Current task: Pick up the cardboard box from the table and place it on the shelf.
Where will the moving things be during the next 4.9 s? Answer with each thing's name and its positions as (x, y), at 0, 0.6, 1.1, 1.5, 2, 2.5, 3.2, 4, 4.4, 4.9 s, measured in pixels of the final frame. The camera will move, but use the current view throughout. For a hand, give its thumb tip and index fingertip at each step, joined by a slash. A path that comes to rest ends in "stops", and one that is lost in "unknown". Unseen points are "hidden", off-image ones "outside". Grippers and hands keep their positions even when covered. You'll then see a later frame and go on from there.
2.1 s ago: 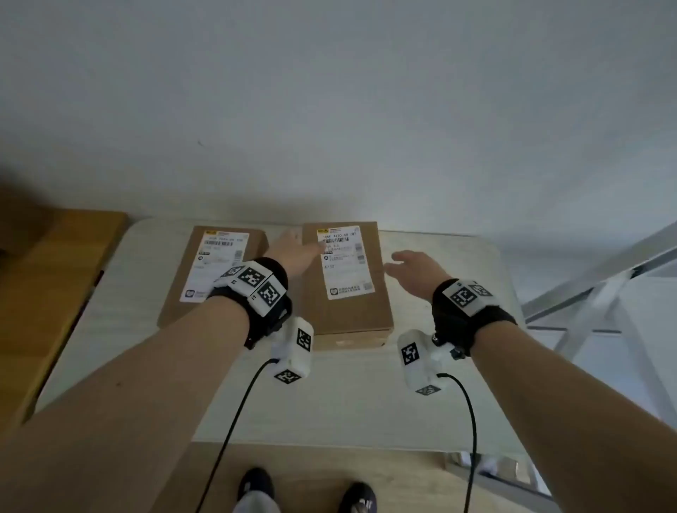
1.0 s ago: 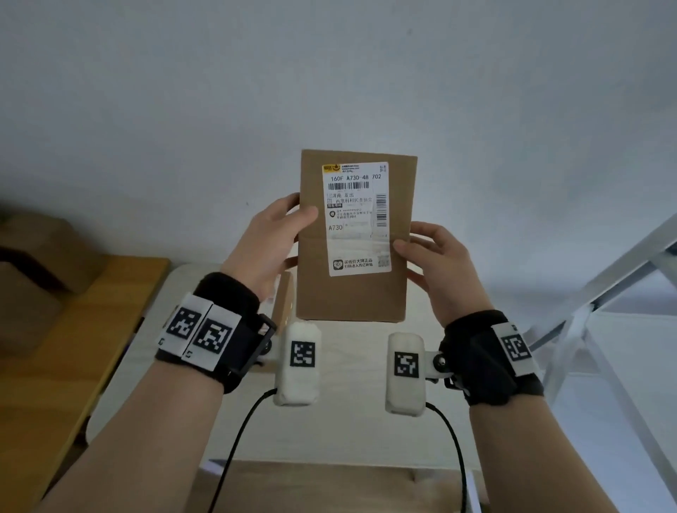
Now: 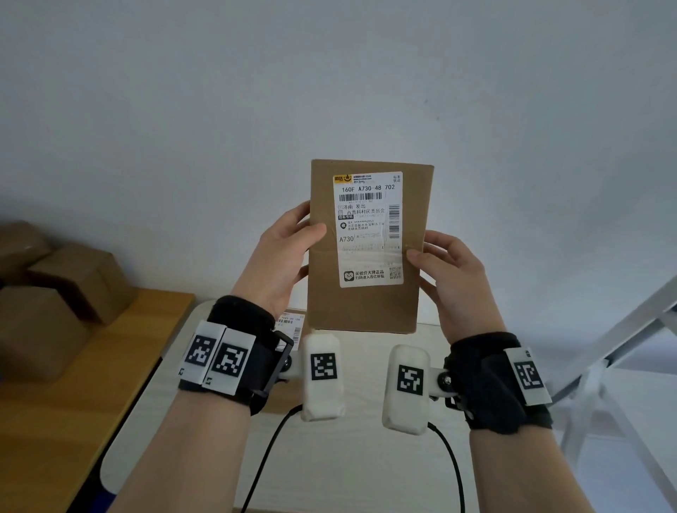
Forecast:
large cardboard box with shipping label: (368, 246) (360, 247) (370, 273) (429, 324) outside hidden hidden hidden hidden hidden
left hand: (324, 224)/(331, 196) (318, 229)/(326, 201) (331, 259)/(338, 226) (388, 304)/(392, 269) outside/(663, 327) unknown
right hand: (410, 254)/(414, 234) (400, 256)/(405, 238) (405, 283)/(416, 261) (460, 341)/(476, 316) outside unknown

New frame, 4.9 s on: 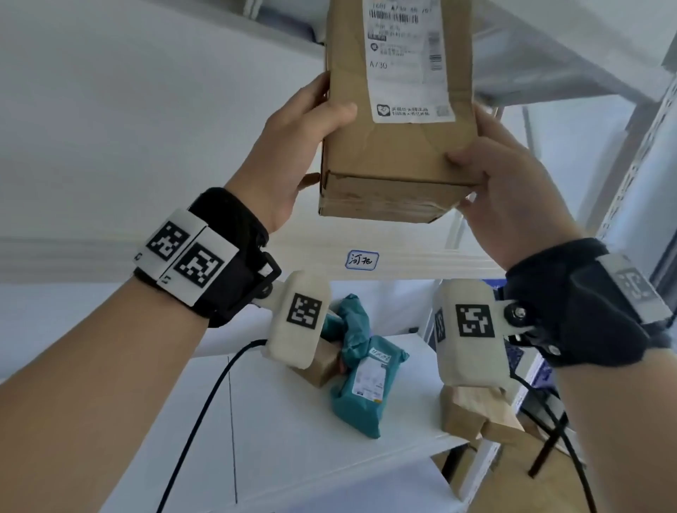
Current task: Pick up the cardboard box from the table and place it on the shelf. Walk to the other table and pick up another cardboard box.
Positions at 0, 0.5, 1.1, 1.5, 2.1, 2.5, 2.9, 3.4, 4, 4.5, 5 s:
large cardboard box with shipping label: (399, 106) (413, 159) (409, 191) (403, 198) (444, 194) (444, 194) (444, 194) hidden hidden hidden hidden
left hand: (347, 107)/(365, 76) (361, 119)/(352, 121) (349, 156)/(343, 168) (348, 154)/(331, 180) (332, 138)/(288, 126) (265, 193)/(217, 143) (20, 432)/outside unknown
right hand: (453, 157)/(435, 93) (402, 156)/(389, 136) (384, 165)/(380, 176) (381, 166)/(379, 182) (392, 135)/(379, 125) (315, 166)/(277, 149) (85, 391)/(34, 366) unknown

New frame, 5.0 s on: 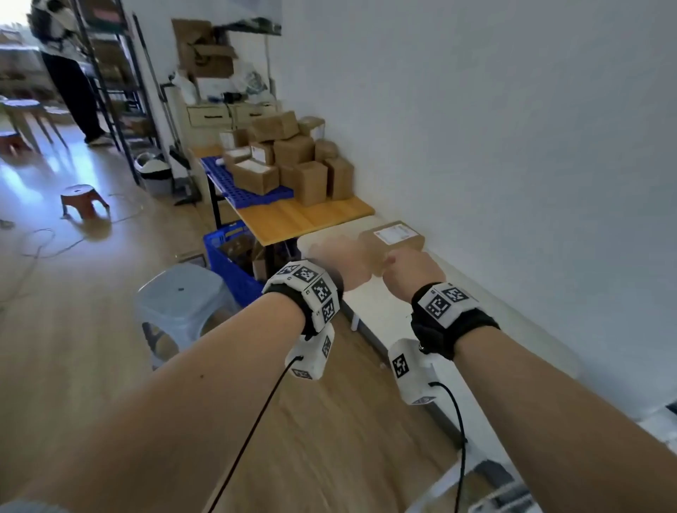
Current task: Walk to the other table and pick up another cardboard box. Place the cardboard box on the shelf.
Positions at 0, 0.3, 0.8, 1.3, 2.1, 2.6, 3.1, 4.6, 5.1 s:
smaller cardboard box with shipping label: (391, 243) (391, 243) (391, 243) (391, 243) (395, 238) (418, 182) (422, 142) (416, 132) (431, 155)
left hand: (367, 271)/(361, 249) (343, 226)/(344, 214) (378, 207)/(381, 202) (392, 212)/(389, 211) (401, 219)/(398, 229) (420, 159)/(423, 169) (416, 113)/(426, 127) (407, 109)/(419, 114) (424, 136)/(438, 142)
right hand: (392, 268)/(382, 265) (373, 225)/(367, 232) (410, 218)/(406, 227) (413, 232)/(427, 233) (409, 227)/(407, 242) (441, 169)/(440, 182) (448, 128)/(454, 132) (443, 117)/(446, 130) (452, 150)/(455, 154)

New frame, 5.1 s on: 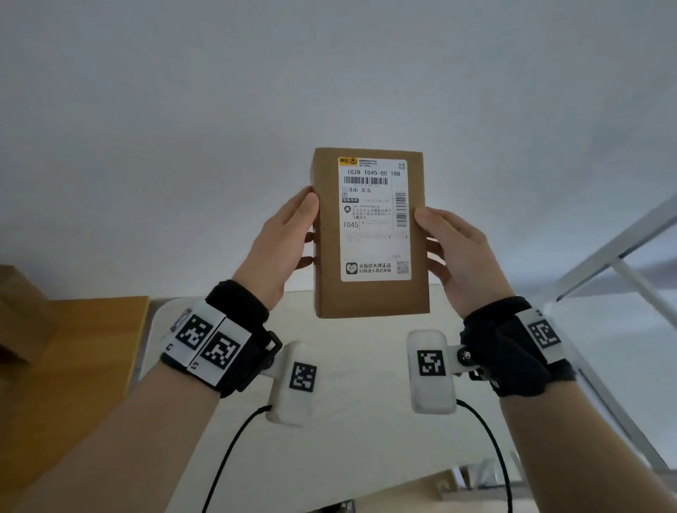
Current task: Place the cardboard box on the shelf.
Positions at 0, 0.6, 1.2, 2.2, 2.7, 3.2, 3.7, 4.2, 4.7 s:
smaller cardboard box with shipping label: (370, 233) outside hidden outside outside outside outside outside outside
left hand: (316, 192)/(331, 185) outside unknown
right hand: (417, 213)/(407, 211) outside unknown

